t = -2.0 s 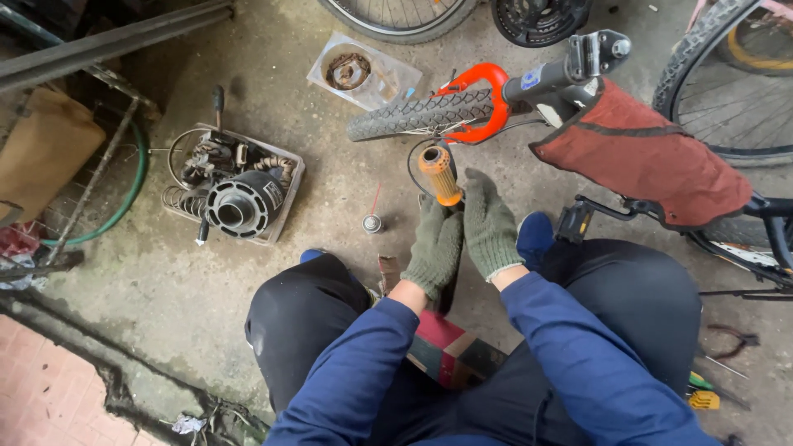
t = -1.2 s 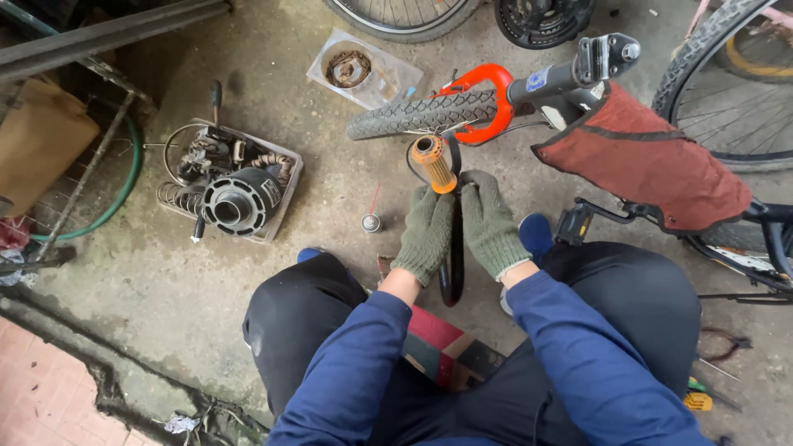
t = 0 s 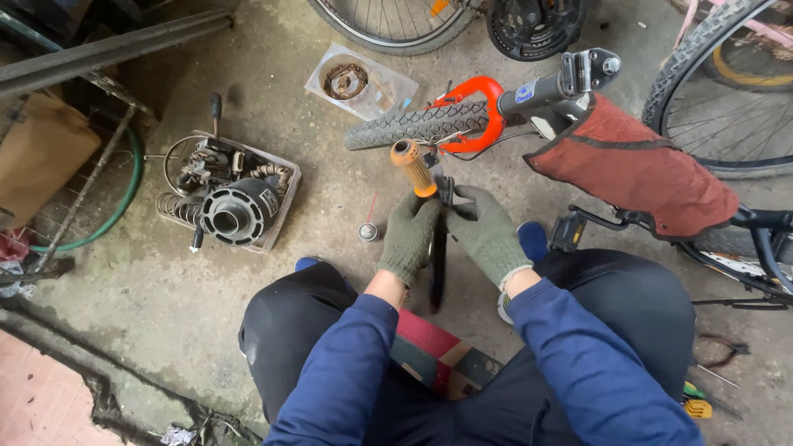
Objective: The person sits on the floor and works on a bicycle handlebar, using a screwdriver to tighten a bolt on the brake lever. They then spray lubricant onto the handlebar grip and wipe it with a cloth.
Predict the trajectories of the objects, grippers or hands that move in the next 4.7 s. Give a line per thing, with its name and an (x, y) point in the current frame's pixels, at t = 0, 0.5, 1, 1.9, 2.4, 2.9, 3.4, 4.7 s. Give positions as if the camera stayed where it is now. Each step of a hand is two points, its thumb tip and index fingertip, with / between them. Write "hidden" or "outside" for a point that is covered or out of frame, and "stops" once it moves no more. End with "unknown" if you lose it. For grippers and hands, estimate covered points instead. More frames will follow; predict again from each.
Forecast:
black bicycle handlebar with orange grip: (434, 201) (449, 207) (454, 211) (453, 216) (454, 217) (453, 220) (442, 219) (429, 228)
left hand: (442, 202)/(441, 192) (463, 231)/(455, 199) (461, 221)/(457, 206) (461, 220)/(454, 223) (461, 222)/(454, 221) (458, 220)/(449, 226) (456, 219)/(453, 222) (456, 216)/(445, 210)
right hand: (447, 210)/(461, 190) (456, 212)/(472, 202) (463, 210)/(483, 198) (463, 211)/(482, 203) (461, 204)/(478, 202) (465, 205)/(483, 196) (466, 207)/(467, 212) (454, 207)/(465, 184)

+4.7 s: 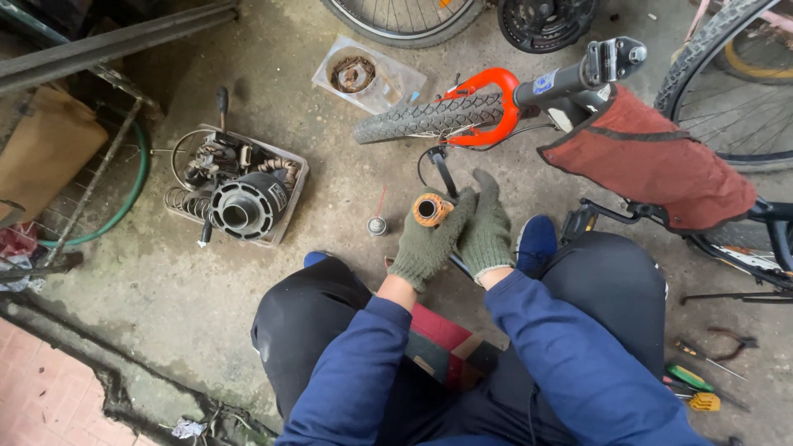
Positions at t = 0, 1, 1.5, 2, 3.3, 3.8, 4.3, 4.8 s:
black bicycle handlebar with orange grip: (441, 218) (432, 206) (435, 205) (439, 200) (468, 217) (468, 206) stops
left hand: (469, 206)/(458, 201) (443, 187)/(438, 180) (446, 179)/(446, 183) (447, 169)/(443, 174) (478, 209)/(466, 181) (473, 212)/(455, 184) (473, 216)/(470, 180) (471, 216)/(459, 192)
right hand: (466, 198)/(478, 174) (464, 185)/(469, 181) (465, 197)/(483, 174) (462, 198)/(473, 179) (470, 229)/(470, 202) (472, 221)/(481, 179) (479, 220)/(487, 175) (469, 202)/(481, 172)

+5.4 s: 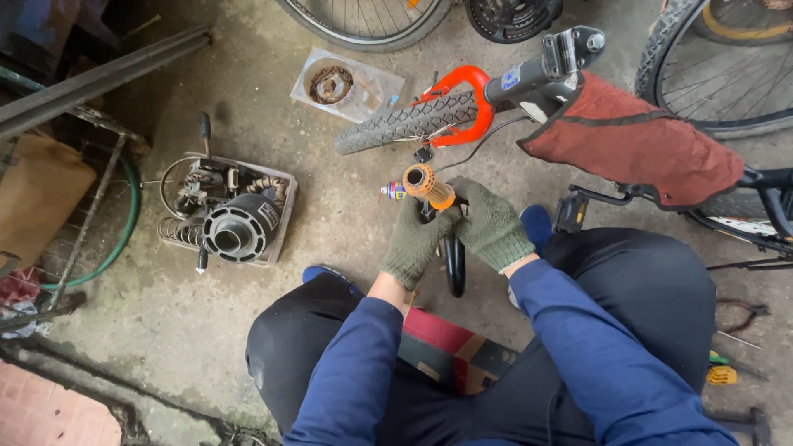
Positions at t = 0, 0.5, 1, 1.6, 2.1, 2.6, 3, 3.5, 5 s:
left hand: (453, 218)/(442, 192) (463, 213)/(445, 198) (451, 211)/(434, 208) (452, 215)/(439, 201) (443, 212)/(434, 198) (446, 202)/(437, 205) (442, 214)/(437, 213) (443, 217)/(436, 192) (455, 205)/(423, 190)
right hand: (452, 206)/(458, 176) (449, 220)/(448, 185) (433, 224)/(440, 189) (440, 221)/(455, 197) (445, 221)/(453, 194) (441, 202)/(462, 172) (441, 215)/(446, 176) (441, 219)/(437, 178) (435, 229)/(444, 171)

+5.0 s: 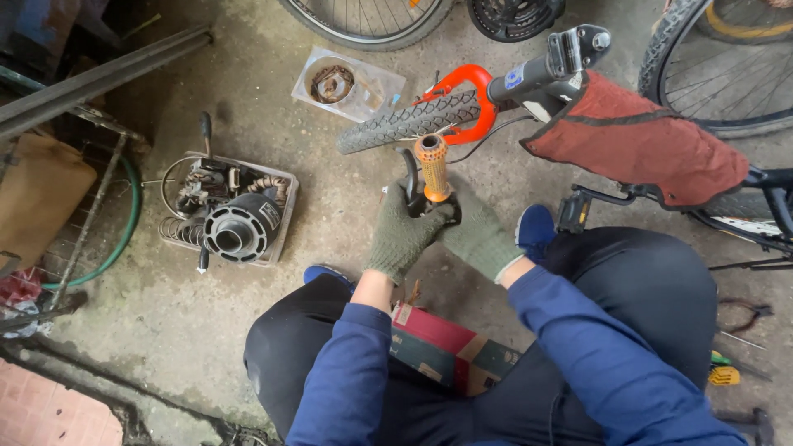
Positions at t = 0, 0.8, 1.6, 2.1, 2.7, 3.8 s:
left hand: (457, 205)/(425, 190) (440, 199)/(426, 196) (442, 197)/(425, 195) (440, 199)/(421, 202) (435, 192)/(418, 203) (434, 189)/(413, 201)
right hand: (437, 229)/(446, 171) (451, 217)/(453, 178) (439, 207)/(450, 179) (442, 209)/(454, 178) (446, 209)/(458, 161) (438, 207)/(443, 178)

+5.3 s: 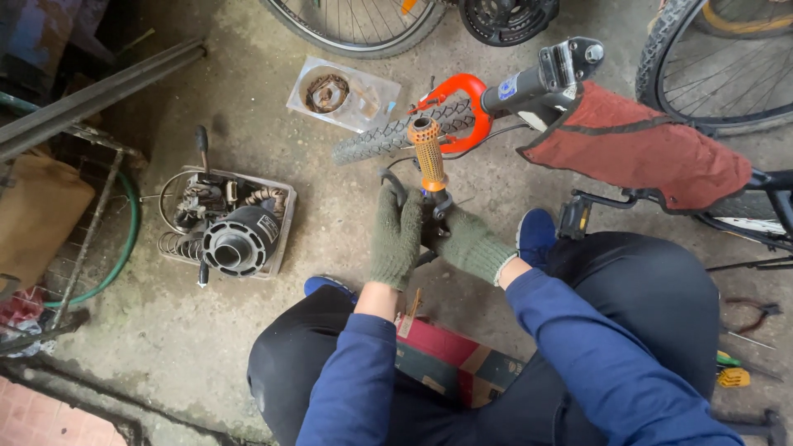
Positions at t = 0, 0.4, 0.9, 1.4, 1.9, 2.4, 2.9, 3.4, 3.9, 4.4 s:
black bicycle handlebar with orange grip: (437, 198) (440, 192) (444, 192) (434, 200) (445, 201) (453, 213) (464, 201) (447, 196) (442, 195) (452, 193)
left hand: (418, 191)/(412, 206) (415, 179)/(421, 182) (416, 178)/(420, 186) (406, 177)/(409, 190) (414, 189)/(415, 187) (432, 198)/(427, 199) (440, 230)/(442, 221) (425, 207)/(418, 193) (429, 200)/(420, 194) (455, 222)/(434, 181)
right hand: (424, 236)/(429, 221) (408, 234)/(413, 221) (427, 231)/(424, 219) (401, 230)/(421, 220) (425, 245)/(410, 215) (431, 250)/(427, 207) (448, 251)/(443, 234) (436, 215)/(437, 210) (425, 232)/(430, 217) (429, 235)/(434, 219)

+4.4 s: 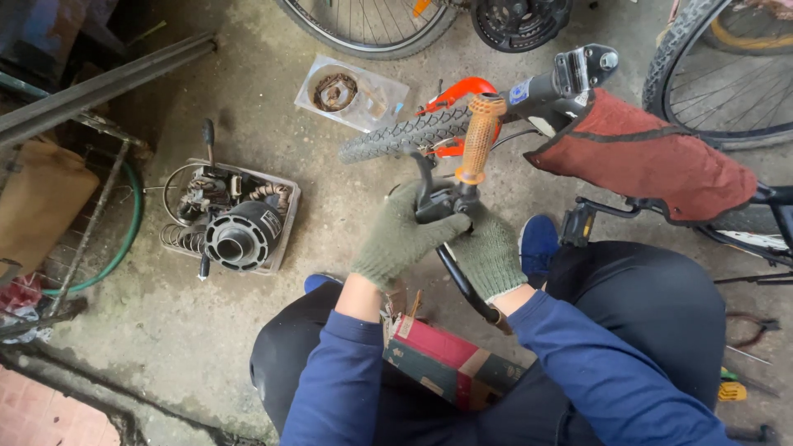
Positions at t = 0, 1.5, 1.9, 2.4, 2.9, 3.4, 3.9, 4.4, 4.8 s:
black bicycle handlebar with orange grip: (466, 196) (471, 203) (467, 208) (448, 209) (435, 214) (418, 218) (416, 215) (421, 223) (426, 211)
left hand: (469, 224)/(450, 182) (484, 233)/(464, 200) (470, 239)/(456, 198) (444, 233)/(433, 199) (425, 237)/(426, 208) (411, 239)/(411, 210) (406, 231)/(406, 201) (401, 230)/(403, 211) (397, 205)/(387, 170)
right hand: (440, 236)/(446, 221) (480, 215)/(466, 207) (499, 199)/(487, 193) (488, 214)/(481, 204) (450, 234)/(442, 210) (430, 233)/(420, 205) (430, 236)/(419, 203) (426, 242)/(421, 214) (422, 232)/(420, 213)

